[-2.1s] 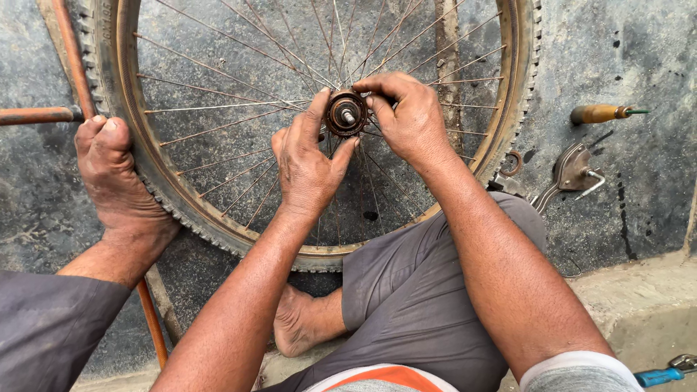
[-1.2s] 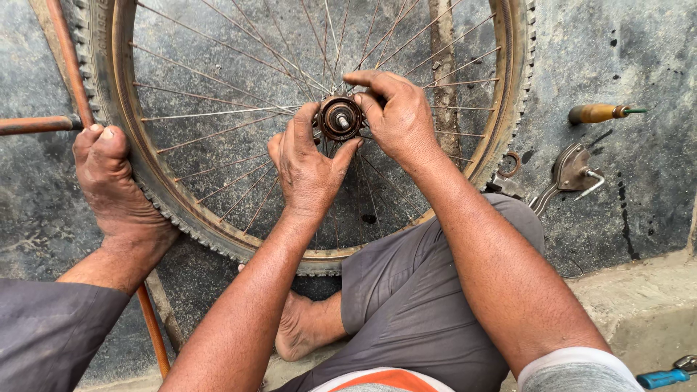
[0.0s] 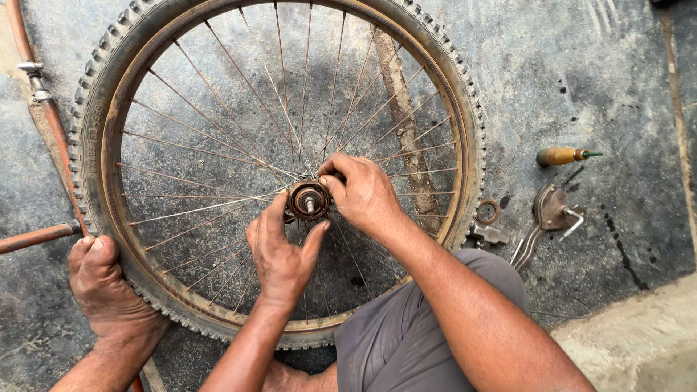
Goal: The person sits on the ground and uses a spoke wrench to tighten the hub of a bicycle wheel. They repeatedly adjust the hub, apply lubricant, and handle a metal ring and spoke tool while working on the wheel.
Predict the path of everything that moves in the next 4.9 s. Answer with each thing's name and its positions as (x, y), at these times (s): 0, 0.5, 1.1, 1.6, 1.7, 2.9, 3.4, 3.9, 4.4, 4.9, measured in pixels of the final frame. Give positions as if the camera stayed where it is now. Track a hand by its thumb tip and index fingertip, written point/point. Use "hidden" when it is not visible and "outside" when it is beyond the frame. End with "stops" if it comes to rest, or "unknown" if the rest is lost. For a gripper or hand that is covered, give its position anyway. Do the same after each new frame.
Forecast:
bicycle wheel with rusty hub: (305, 194) (306, 191) (304, 193) (303, 194) (304, 194) (309, 192) (310, 174) (328, 177) (321, 200) (327, 194)
bent wire spoke tool: (571, 315) (571, 315) (571, 315) (571, 315) (571, 315) (571, 315) (571, 315) (609, 302) (667, 283) (448, 165)
left hand: (326, 227)/(284, 193) (309, 225)/(285, 190) (287, 215)/(281, 187) (290, 213)/(286, 187) (293, 215)/(287, 183) (305, 219)/(291, 176) (304, 197)/(286, 161) (321, 207)/(307, 159) (322, 232)/(302, 185) (330, 222)/(311, 175)
right hand: (324, 179)/(329, 174) (325, 178)/(327, 172) (327, 183)/(328, 178) (324, 181)/(326, 179) (325, 182)/(326, 180) (343, 189)/(343, 174) (566, 275)/(566, 271) (538, 309)/(536, 304) (638, 254)/(649, 244) (377, 174)/(382, 171)

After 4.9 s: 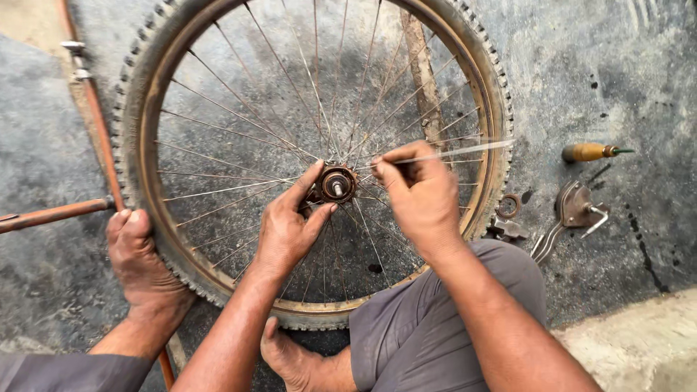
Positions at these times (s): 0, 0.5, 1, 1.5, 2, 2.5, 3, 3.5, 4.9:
bent wire spoke tool: (449, 152) (425, 184) (427, 178) (424, 179) (424, 176) (418, 181) (416, 187) (402, 199) (415, 178)
right hand: (382, 162)/(387, 158) (367, 178)/(369, 174) (368, 177)/(368, 175) (366, 177)/(364, 173) (367, 175)/(363, 171) (364, 178)/(362, 173) (372, 182)/(374, 179) (357, 188)/(359, 186) (362, 172)/(361, 169)

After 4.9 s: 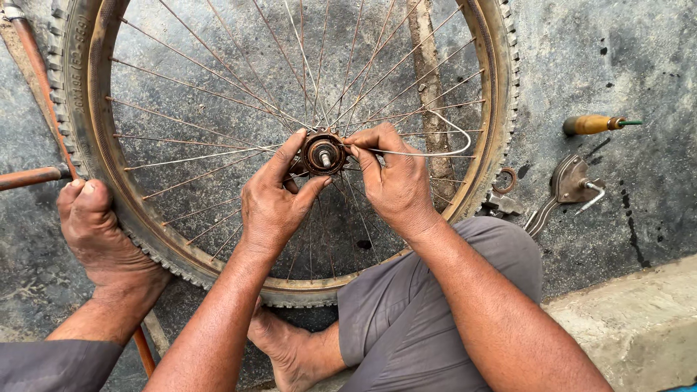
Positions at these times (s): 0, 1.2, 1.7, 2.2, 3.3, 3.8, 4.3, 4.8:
bent wire spoke tool: (419, 155) (417, 164) (415, 171) (409, 193) (392, 121) (227, 57) (235, 23) (433, 84)
right hand: (356, 145)/(355, 142) (356, 149)/(356, 141) (356, 151)/(353, 139) (360, 160)/(355, 148) (346, 143)/(352, 137) (318, 140)/(306, 128) (325, 146)/(319, 136) (368, 119)/(370, 114)

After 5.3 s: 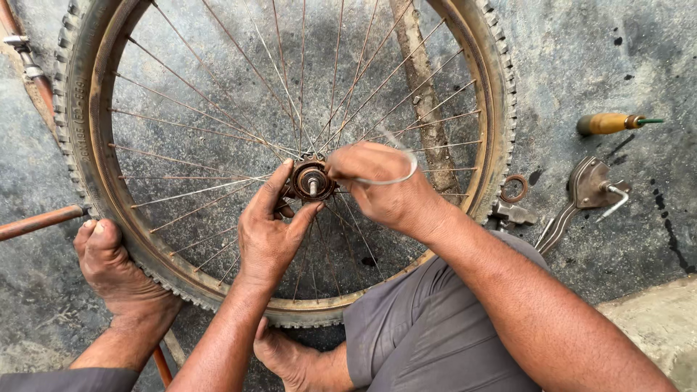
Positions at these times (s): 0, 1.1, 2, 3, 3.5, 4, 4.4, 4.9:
bent wire spoke tool: (396, 180) (222, 125) (226, 124) (252, 145) (210, 76) (196, 109) (209, 137) (203, 93)
left hand: (320, 209)/(287, 161) (292, 150)/(294, 160) (293, 151)/(291, 159) (305, 160)/(297, 179) (277, 123)/(274, 135) (286, 135)/(285, 153) (296, 142)/(292, 157) (287, 130)/(283, 152)
right hand: (341, 180)/(336, 170) (329, 209)/(332, 155) stops

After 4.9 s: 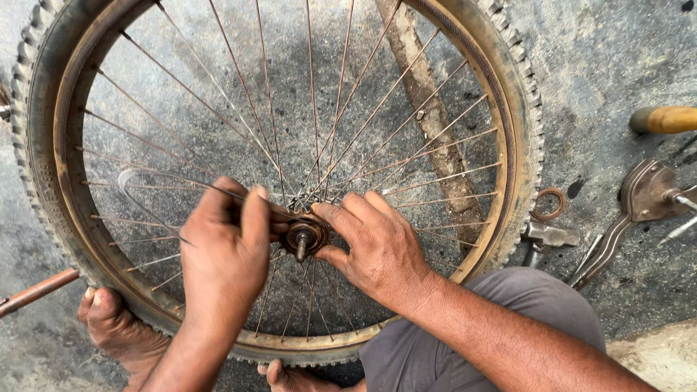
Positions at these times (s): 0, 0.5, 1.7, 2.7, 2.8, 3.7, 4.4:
bent wire spoke tool: (158, 173) (189, 156) (171, 204) (244, 302) (181, 280) (172, 278) (205, 302)
left hand: (260, 190)/(260, 213) (273, 179)/(272, 200) (271, 206)/(278, 219) (299, 229)/(302, 231) (278, 226)/(286, 222) (267, 224)/(275, 221) (274, 234)/(281, 231)

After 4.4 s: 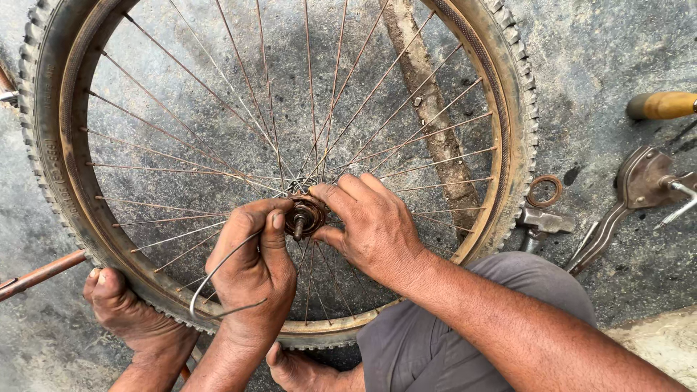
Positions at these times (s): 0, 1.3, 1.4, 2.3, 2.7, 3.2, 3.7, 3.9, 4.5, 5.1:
bent wire spoke tool: (209, 277) (130, 204) (121, 206) (170, 118) (216, 121) (204, 97) (169, 131) (184, 164) (185, 135) (173, 157)
left hand: (277, 212)/(284, 210) (236, 186)/(247, 198) (227, 188)/(243, 197) (266, 156)/(268, 173) (291, 168)/(285, 174) (281, 158)/(284, 163) (271, 170)/(277, 174) (276, 180)/(282, 181) (272, 176)/(277, 177) (275, 181)/(280, 182)

